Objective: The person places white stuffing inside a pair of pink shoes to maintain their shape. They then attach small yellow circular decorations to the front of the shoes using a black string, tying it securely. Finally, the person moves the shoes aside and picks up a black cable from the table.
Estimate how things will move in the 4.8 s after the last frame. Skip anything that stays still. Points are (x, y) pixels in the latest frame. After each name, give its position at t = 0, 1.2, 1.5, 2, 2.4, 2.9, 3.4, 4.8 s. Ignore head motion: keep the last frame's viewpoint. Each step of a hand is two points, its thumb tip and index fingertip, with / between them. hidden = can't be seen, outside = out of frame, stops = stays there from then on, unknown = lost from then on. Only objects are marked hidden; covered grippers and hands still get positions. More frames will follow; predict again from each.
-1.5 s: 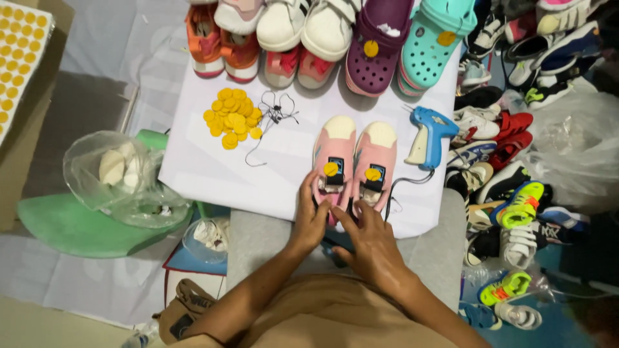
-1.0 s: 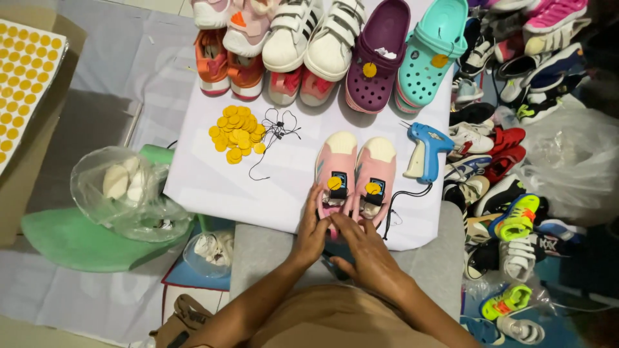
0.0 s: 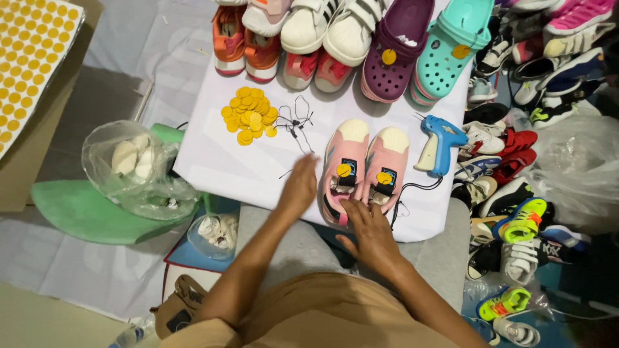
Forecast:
pink slip-on shoe with white toe: (345, 170) (350, 172) (353, 175) (350, 173) (348, 174) (348, 175) (356, 180) (408, 171)
pink slip-on shoe with white toe: (386, 172) (391, 170) (392, 170) (391, 171) (391, 173) (393, 173) (399, 179) (455, 176)
thin black tag string: (295, 126) (311, 133) (310, 125) (303, 127) (297, 138) (301, 146) stops
left hand: (312, 177)/(317, 159) (312, 168)/(322, 157) (328, 167)/(320, 146) (327, 154)/(325, 131) (316, 171)/(310, 149) (328, 212)/(331, 184) (342, 231)/(350, 203) (367, 177)/(372, 174)
right hand: (339, 238)/(341, 199) (354, 221)/(362, 212) (354, 222)/(363, 213) (349, 223)/(358, 210) (349, 228)/(353, 212) (345, 237)/(348, 213) (353, 235)/(361, 218) (421, 233)/(423, 211)

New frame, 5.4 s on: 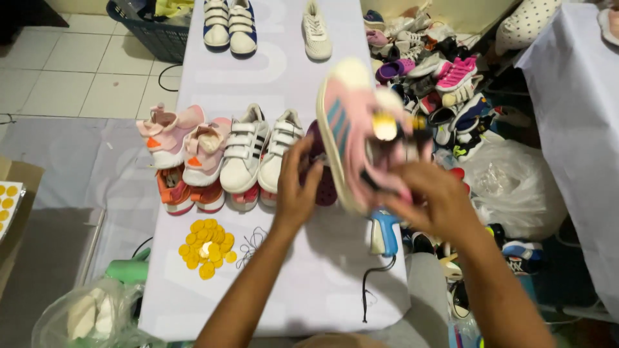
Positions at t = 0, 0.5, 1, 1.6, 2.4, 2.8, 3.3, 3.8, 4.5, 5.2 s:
pink slip-on shoe with white toe: (352, 135) (355, 77) (343, 86) (337, 91) (340, 94) (338, 94) (333, 90) (340, 94) (325, 78) hidden
pink slip-on shoe with white toe: (401, 140) (386, 78) (373, 82) (371, 83) (368, 79) (366, 83) (364, 79) (368, 86) (351, 76) hidden
left hand: (321, 162)/(311, 139) (337, 110)/(332, 97) (362, 152)/(357, 132) (365, 167)/(368, 153) (365, 161)/(366, 158) (368, 166)/(364, 158) (366, 162)/(365, 159) (365, 169)/(367, 153) (334, 279)/(332, 248) (312, 280)/(294, 253)
right hand: (380, 197)/(393, 190) (355, 98)/(365, 96) (344, 111)/(351, 109) (342, 115)/(345, 112) (346, 116)/(346, 109) (344, 113)/(346, 105) (339, 104)/(344, 102) (337, 118)/(341, 99) (339, 260)/(341, 240) (328, 274)/(325, 259)

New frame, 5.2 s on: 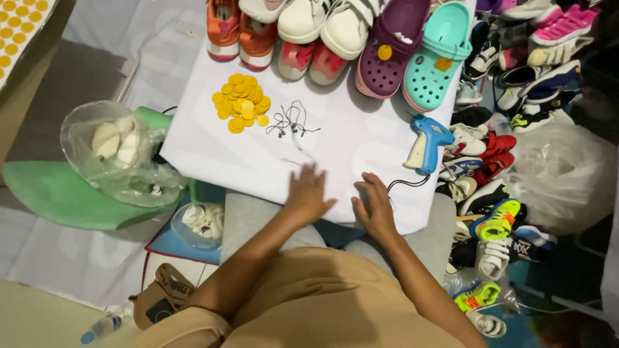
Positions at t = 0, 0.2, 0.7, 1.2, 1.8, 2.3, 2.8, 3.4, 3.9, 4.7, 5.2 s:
thin black tag string: (291, 123) (291, 123) (310, 149) (284, 139) (278, 138) (278, 138) (278, 138) (278, 138) (270, 138) (307, 134) (331, 144)
thin black tag string: hidden hidden (332, 141) (328, 131) (328, 131) (328, 131) (331, 129) (312, 129) stops
left hand: (335, 202)/(323, 173) (325, 183)/(314, 155) (345, 203)/(341, 170) (306, 172)/(295, 144) (317, 198)/(311, 171) (359, 213)/(363, 188) (359, 181)/(358, 158) (315, 181)/(294, 154) (289, 161)/(279, 134) (300, 124)/(312, 106) (319, 143)/(336, 123)
right hand: (354, 199)/(356, 184) (355, 198)/(356, 184) (359, 194)/(360, 184) (360, 190)/(360, 182) (429, 183)/(429, 180) (418, 195)/(422, 188) (401, 197)/(404, 198) (403, 194)/(406, 193) (405, 192)/(408, 192) (406, 192)/(408, 192) (403, 185)/(407, 182)

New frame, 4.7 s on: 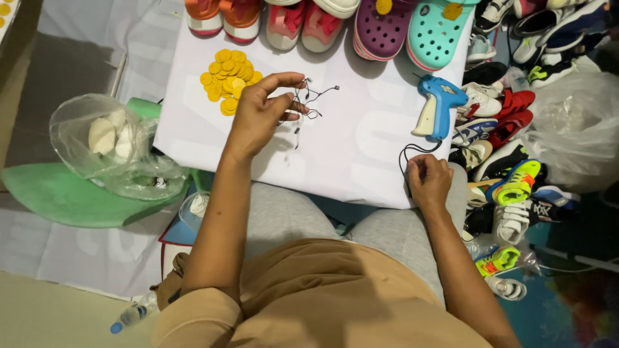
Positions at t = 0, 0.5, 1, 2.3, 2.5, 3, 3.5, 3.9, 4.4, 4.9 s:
thin black tag string: (299, 108) (325, 116) (349, 133) (229, 133) (229, 130) (239, 132) (245, 137) (244, 138) (238, 141) (221, 134)
thin black tag string: hidden hidden (353, 163) (367, 143) (368, 138) (372, 136) (371, 135) (377, 132) (368, 134) (370, 136)
left hand: (290, 98)/(301, 77) (311, 115)/(328, 92) (333, 131)/(348, 108) (216, 117)/(215, 106) (215, 119)/(214, 108) (230, 111)/(231, 98) (240, 115)/(241, 101) (233, 118)/(235, 102) (228, 135)/(232, 130) (285, 138)/(295, 121)
right hand: (410, 163)/(412, 163) (405, 155)/(410, 151) (357, 150)/(349, 149) (378, 146)/(384, 125) (382, 145)/(390, 125) (381, 147)/(386, 129) (374, 147)/(384, 128) (361, 154)/(366, 138) (382, 143)/(382, 134) (368, 149)/(371, 138)

